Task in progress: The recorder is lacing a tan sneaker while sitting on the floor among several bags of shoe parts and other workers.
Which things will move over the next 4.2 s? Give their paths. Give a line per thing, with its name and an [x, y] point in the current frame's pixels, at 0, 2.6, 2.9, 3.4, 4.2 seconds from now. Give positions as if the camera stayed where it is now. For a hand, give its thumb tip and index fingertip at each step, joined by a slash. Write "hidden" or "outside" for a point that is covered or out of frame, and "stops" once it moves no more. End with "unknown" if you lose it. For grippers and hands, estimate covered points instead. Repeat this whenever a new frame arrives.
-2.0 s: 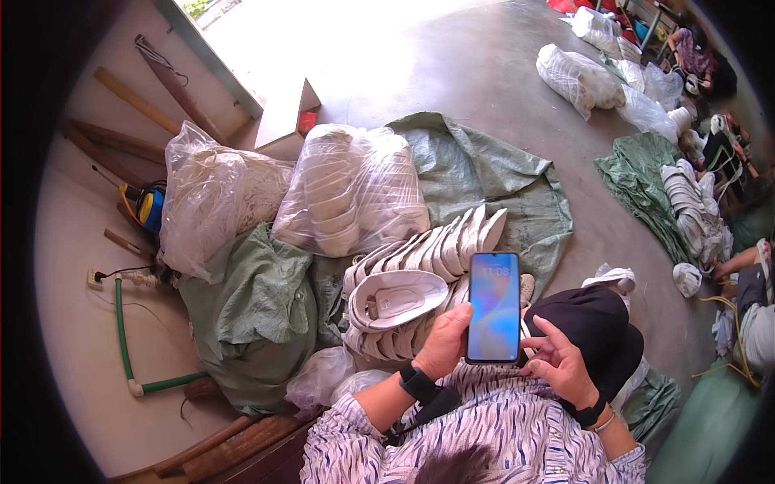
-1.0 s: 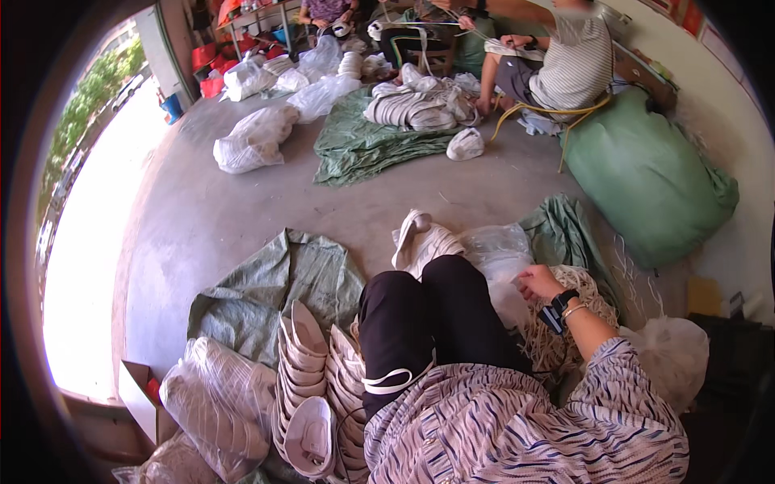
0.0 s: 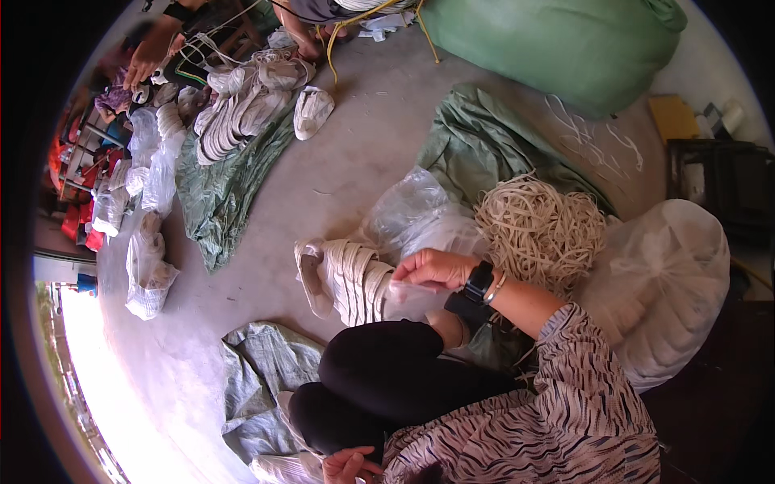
clear plastic bag: [434, 269] [440, 301] stops
tan sneaker upper: hidden [534, 229] [630, 204] [310, 438] [325, 422]
left hand: [358, 453]/[369, 448] [360, 436]/[370, 428] [354, 436]/[365, 415] [274, 455]/[280, 425] [261, 424]/[271, 401]
right hand: [404, 281]/[396, 283] [572, 243]/[565, 224] [608, 224]/[594, 195] [353, 464]/[335, 464] [282, 377]/[286, 366]

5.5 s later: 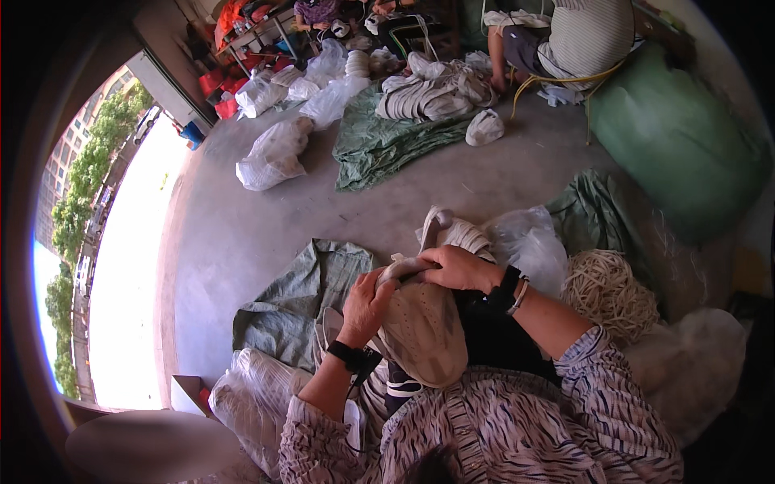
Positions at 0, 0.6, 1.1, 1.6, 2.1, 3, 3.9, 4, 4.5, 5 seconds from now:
tan sneaker upper: [420, 324] [433, 328] [435, 326] [431, 321] [430, 320] [437, 315] [439, 317] [441, 318] [444, 320] [438, 312]
cream shoelace: [403, 388] hidden hidden hidden [432, 403] [508, 367] [499, 368] [501, 368] [503, 370] [489, 365]
left hand: [388, 279]/[387, 271] [436, 311]/[412, 266] [431, 313]/[411, 279] [430, 385]/[405, 346] [418, 411]/[418, 410] [429, 310]/[421, 272] [429, 298]/[414, 268] [429, 296]/[416, 272] [432, 299]/[419, 274] [422, 332]/[431, 305]
right hand: [418, 276]/[417, 267] [439, 275]/[436, 264] [455, 292]/[452, 283] [455, 298]/[448, 283] [447, 418]/[432, 405] [568, 261]/[569, 262] [452, 281]/[448, 265] [452, 282]/[446, 266] [458, 292]/[450, 276] [478, 314]/[464, 294]

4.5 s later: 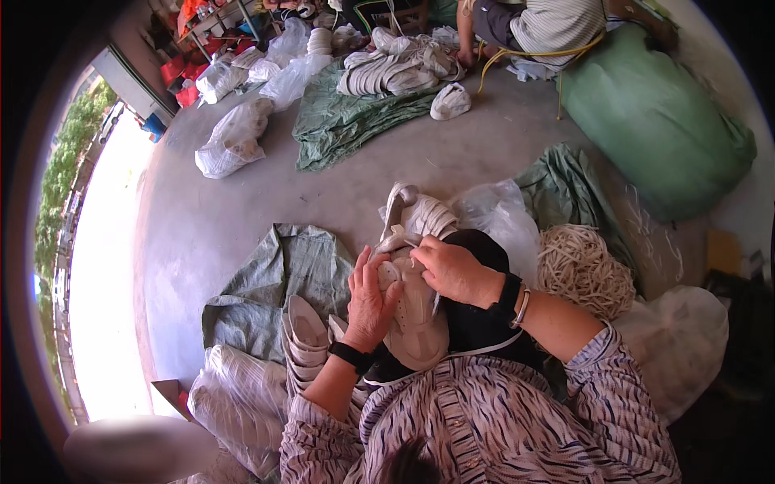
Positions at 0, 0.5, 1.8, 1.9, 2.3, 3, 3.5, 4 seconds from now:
tan sneaker upper: [412, 302] [404, 295] [405, 293] [406, 293] [404, 292] [400, 288] stops
cream shoelace: [478, 351] [461, 348] [430, 316] [431, 316] [423, 318] [414, 317] [419, 319] [422, 309]
left hand: [397, 280]/[382, 253] [389, 316]/[396, 287] [405, 320]/[400, 290] [404, 320]/[400, 290] [402, 319]/[399, 288] [401, 324]/[403, 320] [365, 322]/[376, 330] [275, 344]/[293, 348]
right hand: [425, 271]/[415, 254] [448, 295]/[431, 273] [439, 313]/[440, 312] [439, 312]/[441, 311] [430, 315]/[430, 313] [423, 317]/[421, 313] [460, 337]/[458, 335] [565, 280]/[553, 296]

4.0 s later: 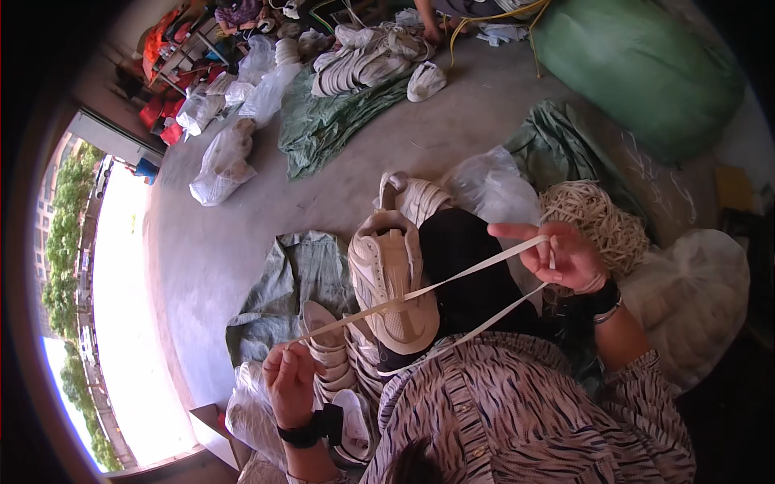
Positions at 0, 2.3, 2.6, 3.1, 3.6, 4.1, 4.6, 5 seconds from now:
cream shoelace: [409, 296] [447, 281] [456, 281] [441, 288] [434, 286] stops
cream shoelace: hidden [512, 327] [505, 327] [502, 328] [497, 330] [492, 332] [474, 333] [460, 333]
left hand: [283, 351]/[300, 352] [384, 288]/[393, 294] [424, 305]/[429, 283] [447, 305]/[443, 293] [447, 317]/[437, 310] [450, 325]/[444, 315] [435, 312]/[437, 299] [433, 318]/[437, 304]
right hand: [557, 242]/[547, 261] [511, 272]/[509, 274] [501, 276]/[498, 281] [469, 291]/[467, 291] [456, 312]/[463, 302] [455, 310]/[459, 311] [452, 310]/[456, 306] [450, 308]/[458, 302]

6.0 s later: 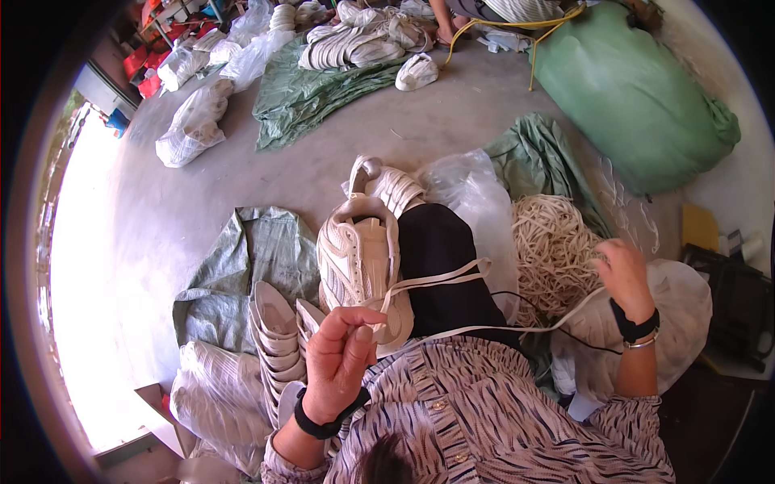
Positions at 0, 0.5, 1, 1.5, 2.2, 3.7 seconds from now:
cream shoelace: [418, 283] [414, 291] [366, 305] [365, 308] [393, 299] [399, 304]
cream shoelace: [509, 329] [455, 341] [386, 352] stops
left hand: [365, 328]/[377, 321] [370, 334]/[385, 331] [134, 405]/[127, 390] [165, 400]/[151, 388] [387, 282]/[380, 275] [393, 293]/[386, 292]
right hand: [574, 269]/[574, 265] [419, 381]/[376, 357] [687, 236]/[685, 234] [634, 199]/[629, 199] [410, 301]/[412, 301] [400, 298]/[406, 313]

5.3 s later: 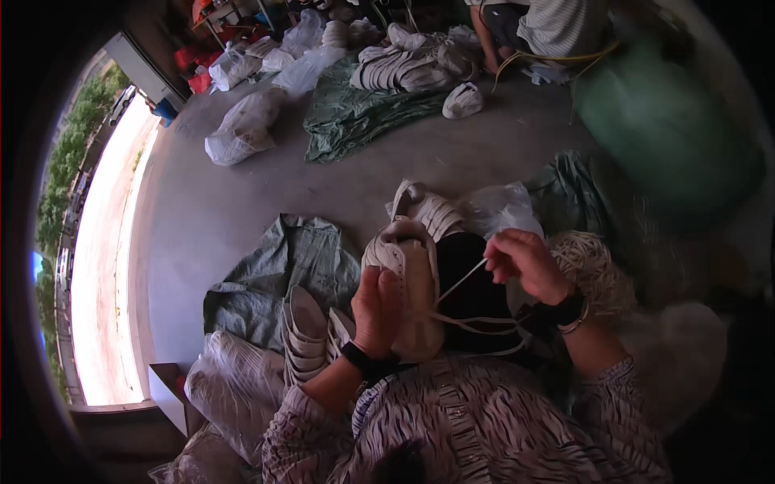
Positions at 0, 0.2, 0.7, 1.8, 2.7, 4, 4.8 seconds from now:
tan sneaker upper: [404, 288] [420, 289] [413, 290] [416, 286] [417, 285] [410, 289] [423, 289]
cream shoelace: [451, 305] [506, 295] [443, 332] [412, 318] [414, 299] [468, 222] [593, 227]
left hand: [400, 276]/[400, 277] [396, 310]/[396, 305] [410, 330]/[404, 337] [414, 327]/[403, 331] [415, 326]/[407, 309] [428, 334]/[423, 298] [505, 280]/[520, 287]
right hand: [489, 254]/[484, 269] [651, 209]/[643, 212] [424, 272]/[423, 289] [418, 315]/[423, 329] [412, 293]/[416, 287] [508, 91]/[496, 98] unknown

